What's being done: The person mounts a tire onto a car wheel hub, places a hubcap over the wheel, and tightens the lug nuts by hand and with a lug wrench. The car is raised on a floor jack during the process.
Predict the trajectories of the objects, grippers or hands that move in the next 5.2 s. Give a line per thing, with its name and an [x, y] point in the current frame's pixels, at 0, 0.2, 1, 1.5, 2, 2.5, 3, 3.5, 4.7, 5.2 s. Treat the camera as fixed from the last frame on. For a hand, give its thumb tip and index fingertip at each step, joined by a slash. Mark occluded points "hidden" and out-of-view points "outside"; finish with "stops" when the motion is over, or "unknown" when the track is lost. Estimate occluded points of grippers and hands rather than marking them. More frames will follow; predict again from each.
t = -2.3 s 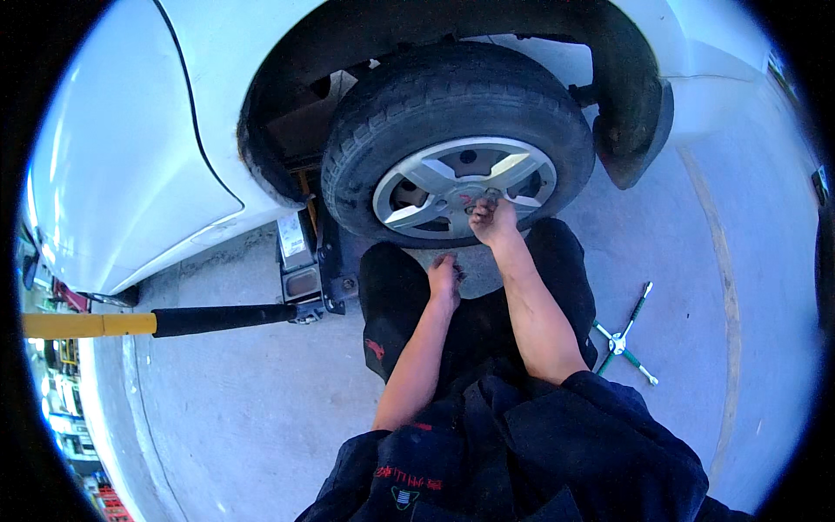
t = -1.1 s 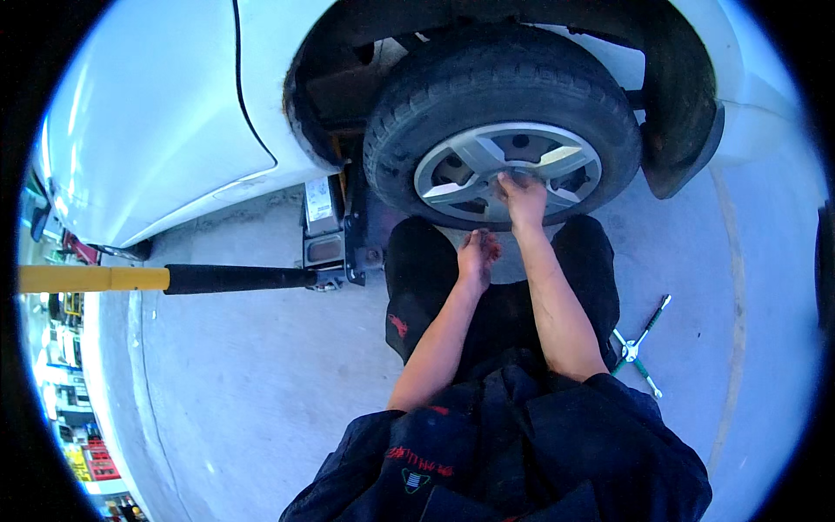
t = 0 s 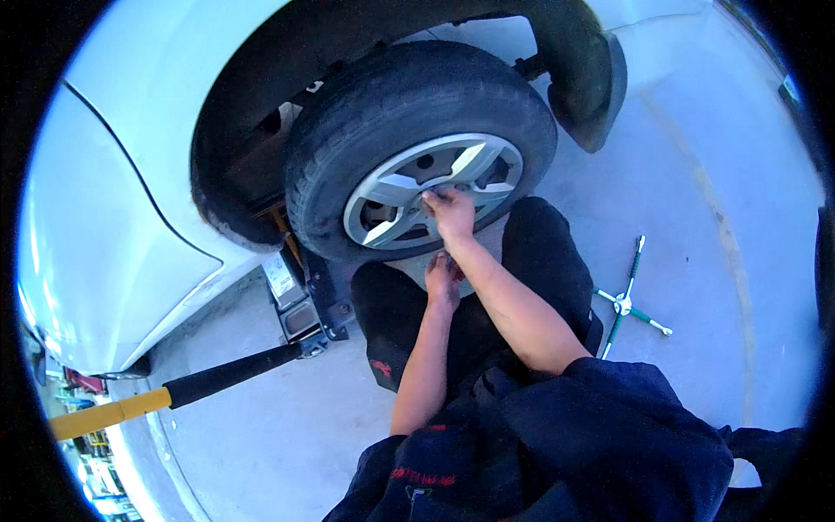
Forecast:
left hand: [441, 253]/[449, 252] [438, 253]/[446, 252] [437, 257]/[444, 255] [439, 260]/[445, 258] [438, 257]/[444, 255] [435, 258]/[442, 257] [436, 256]/[442, 253] [317, 137]/[327, 131] [370, 55]/[356, 53] [371, 57]/[359, 56]

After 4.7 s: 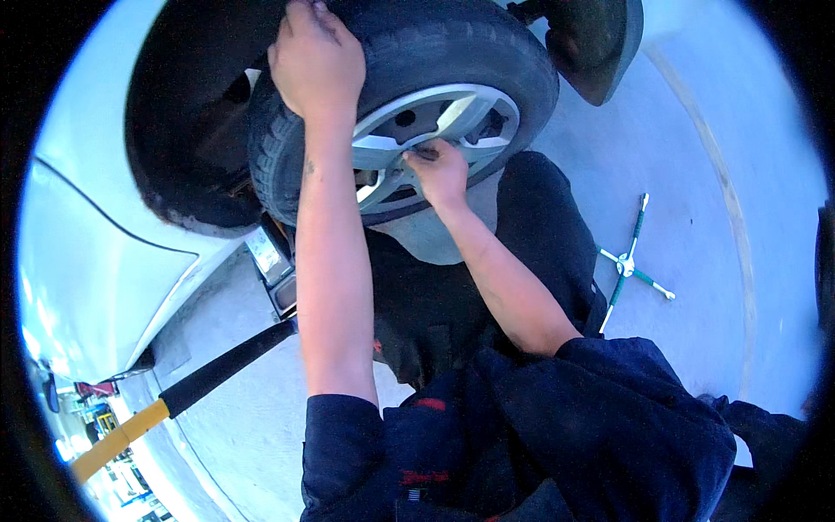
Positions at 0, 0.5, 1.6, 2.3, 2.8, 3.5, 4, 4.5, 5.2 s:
metal lug nut: [412, 153] [412, 149] hidden [372, 146] [372, 148] [373, 146] [385, 161] [385, 144] hidden
metal lug nut: hidden hidden hidden hidden hidden hidden hidden [381, 220] [377, 169]
left hand: [330, 6]/[315, 6] [331, 9]/[319, 10] [229, 86]/[225, 86] [269, 22]/[261, 17] [275, 25]/[264, 20] [276, 25]/[263, 21] [242, 94]/[262, 89] [401, 218]/[379, 208] [395, 218]/[396, 216]
right hand: [408, 154]/[416, 152] [420, 149]/[412, 150] [361, 147]/[351, 158] [373, 141]/[360, 148] [377, 142]/[364, 148] [383, 139]/[370, 151] [398, 150]/[382, 161] [404, 237]/[389, 221] [371, 176]/[376, 168]

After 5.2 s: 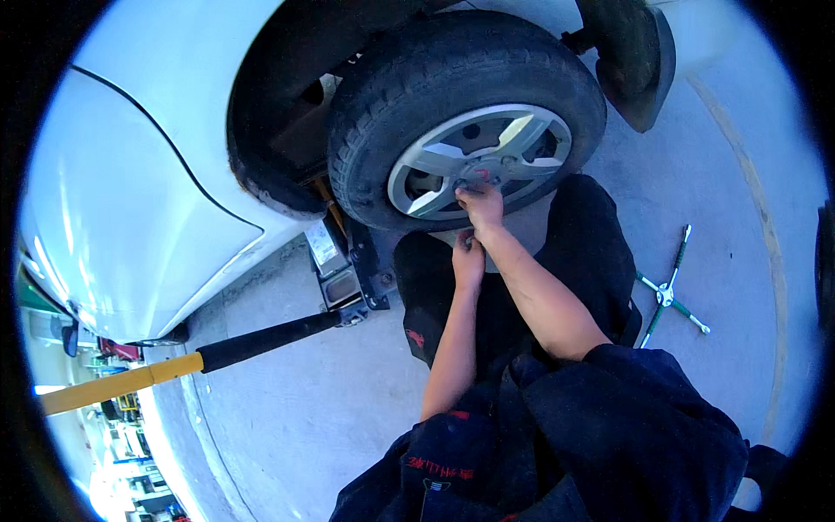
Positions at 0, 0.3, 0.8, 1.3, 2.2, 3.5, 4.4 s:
left hand: [473, 236]/[473, 234] [485, 236]/[473, 234] [487, 237]/[480, 235] [491, 240]/[481, 236] [494, 243]/[483, 240] [499, 247]/[490, 242] [496, 254]/[487, 248]

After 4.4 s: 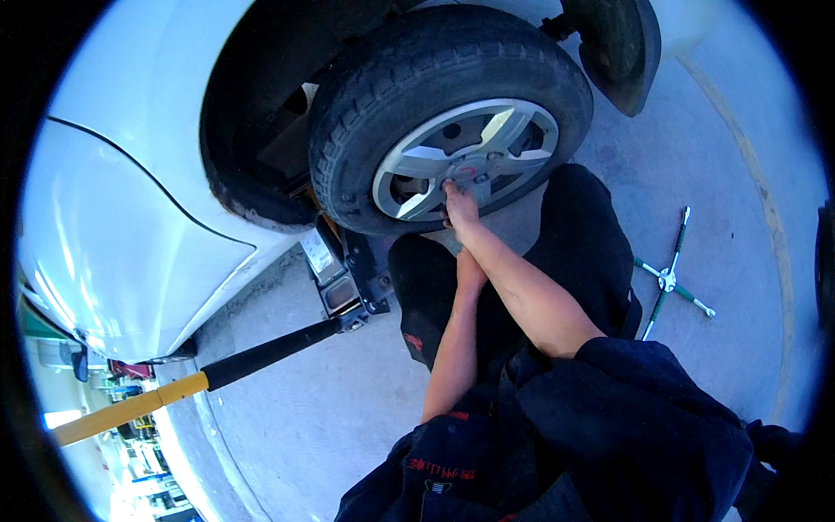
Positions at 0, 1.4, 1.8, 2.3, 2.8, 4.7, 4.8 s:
green and chrome cross lug wrench: [667, 279] [665, 282] [670, 281] [685, 299] [684, 390] [536, 324] [536, 325]
left hand: [497, 246]/[487, 239] [337, 30]/[320, 32] [370, 26]/[358, 27] [376, 32]/[369, 31] [394, 25]/[388, 25] [582, 360]/[583, 360] [582, 359]/[583, 359]
right hand: [450, 179]/[451, 189] [631, 333]/[639, 340] [639, 321]/[637, 334] [643, 354]/[637, 363] [678, 390]/[676, 397] [538, 298]/[539, 279] [536, 300]/[538, 278]

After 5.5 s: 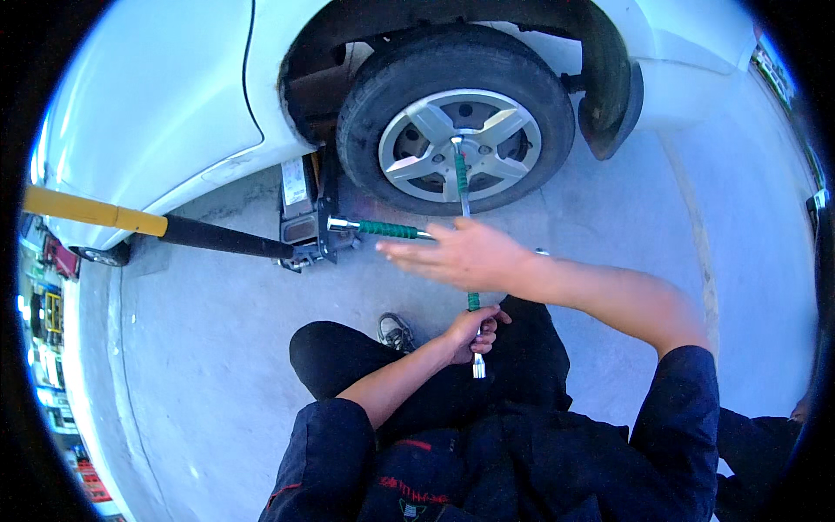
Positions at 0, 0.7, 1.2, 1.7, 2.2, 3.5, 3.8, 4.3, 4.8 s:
right hand: [440, 258]/[398, 251] [478, 219]/[469, 200] [457, 324]/[451, 316] [473, 317]/[467, 306] [514, 270]/[510, 262] [456, 264]/[468, 226] [492, 253]/[486, 228] [477, 307]/[468, 306] [463, 305]/[459, 292]

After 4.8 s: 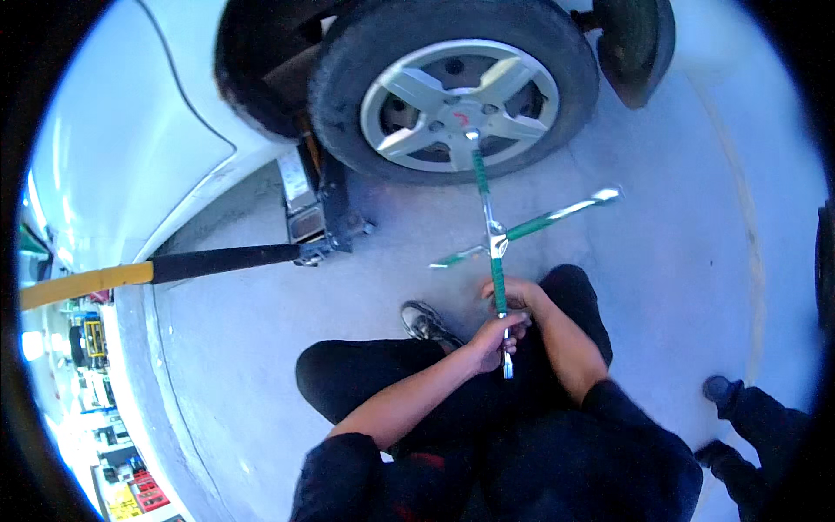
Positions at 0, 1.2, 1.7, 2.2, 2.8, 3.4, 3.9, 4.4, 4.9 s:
right hand: [492, 297]/[488, 281] [528, 275]/[505, 261] [517, 262]/[517, 246] [526, 283]/[519, 270] [515, 276]/[525, 259] [529, 276]/[505, 258] [513, 299]/[515, 284] [535, 273]/[526, 253] [488, 313]/[483, 305]

